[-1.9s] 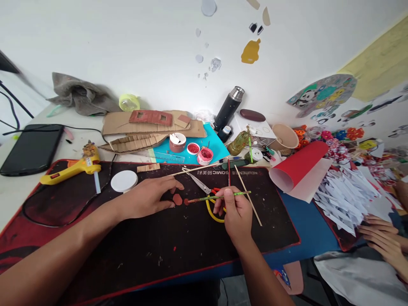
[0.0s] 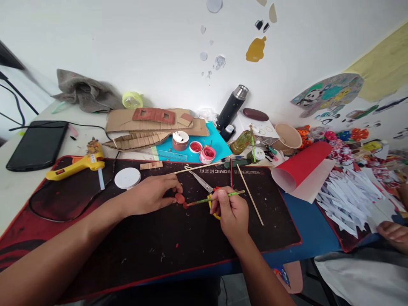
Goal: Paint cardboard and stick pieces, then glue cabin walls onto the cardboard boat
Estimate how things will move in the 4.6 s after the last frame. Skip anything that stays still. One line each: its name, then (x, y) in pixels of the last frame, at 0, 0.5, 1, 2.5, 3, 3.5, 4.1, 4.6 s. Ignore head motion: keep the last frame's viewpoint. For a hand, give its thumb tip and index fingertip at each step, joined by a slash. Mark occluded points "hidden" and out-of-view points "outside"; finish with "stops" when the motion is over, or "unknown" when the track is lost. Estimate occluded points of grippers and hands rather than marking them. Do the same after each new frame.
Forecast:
green-handled paintbrush: (214, 199) (214, 197) (214, 198) (216, 197) (214, 196) (213, 193) (220, 196) (221, 195)
right hand: (220, 188)/(210, 201) (222, 188)/(211, 199) (222, 188)/(210, 200) (224, 187)/(213, 198) (221, 188)/(210, 198) (222, 185)/(210, 195) (231, 186)/(218, 197) (233, 186)/(221, 196)

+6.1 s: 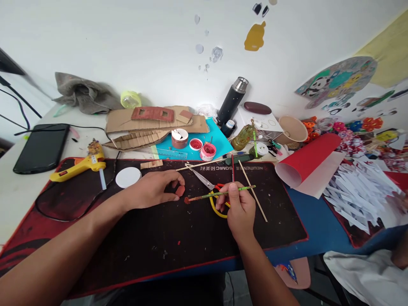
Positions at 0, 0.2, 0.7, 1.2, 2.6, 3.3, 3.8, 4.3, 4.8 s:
small red cardboard disc: (180, 190) (180, 188) (181, 184) (180, 182) stops
green-handled paintbrush: (220, 193) (223, 191) (224, 186) stops
left hand: (176, 197)/(179, 191) (181, 195)/(180, 188) (181, 190)/(181, 183) (181, 189)/(180, 180) (181, 187)/(179, 181) (183, 187)/(180, 181) (182, 187)/(179, 180) stops
right hand: (232, 182)/(220, 193) (236, 181)/(223, 191) (238, 179)/(223, 187) stops

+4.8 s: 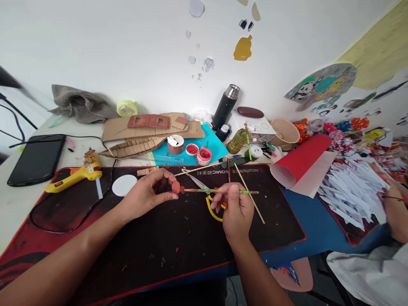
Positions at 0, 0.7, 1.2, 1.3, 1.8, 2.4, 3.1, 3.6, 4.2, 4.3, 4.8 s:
small red cardboard disc: (176, 187) (176, 187) (176, 195) (176, 195) (175, 196) (178, 192) (178, 192) (177, 191) (177, 189) stops
left hand: (179, 194)/(173, 184) (180, 194)/(172, 184) (181, 202)/(171, 193) (180, 206)/(170, 193) (173, 197)/(178, 194) (176, 194)/(179, 190) (176, 192)/(181, 189) (175, 192)/(180, 189) (175, 190)/(178, 186) (175, 190)/(179, 186) (175, 189)/(175, 185)

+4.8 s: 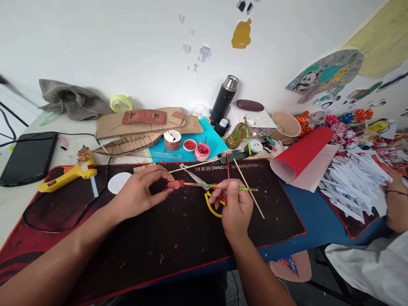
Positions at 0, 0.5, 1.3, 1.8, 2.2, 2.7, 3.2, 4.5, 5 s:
left hand: (172, 186)/(172, 182) (171, 183)/(171, 181) (171, 184)/(171, 181) (174, 189)/(171, 186) (176, 204)/(170, 187) (172, 194)/(176, 188) (174, 190)/(172, 182) (173, 185)/(169, 178) (173, 184)/(169, 176)

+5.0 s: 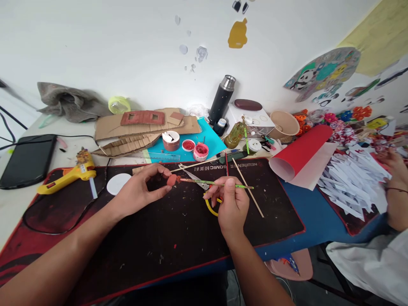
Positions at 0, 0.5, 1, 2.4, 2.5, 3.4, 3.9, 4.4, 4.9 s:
small red cardboard disc: (171, 180) (171, 179) (172, 179) (168, 176) (169, 177) (170, 177) (170, 181) (170, 194) (168, 193)
left hand: (171, 184)/(168, 177) (170, 184)/(167, 176) (170, 184)/(167, 176) (168, 181)/(168, 175) (169, 180)/(168, 175) (173, 181)/(168, 176) (171, 185)/(168, 180) (172, 202)/(165, 190) (167, 196)/(169, 193)

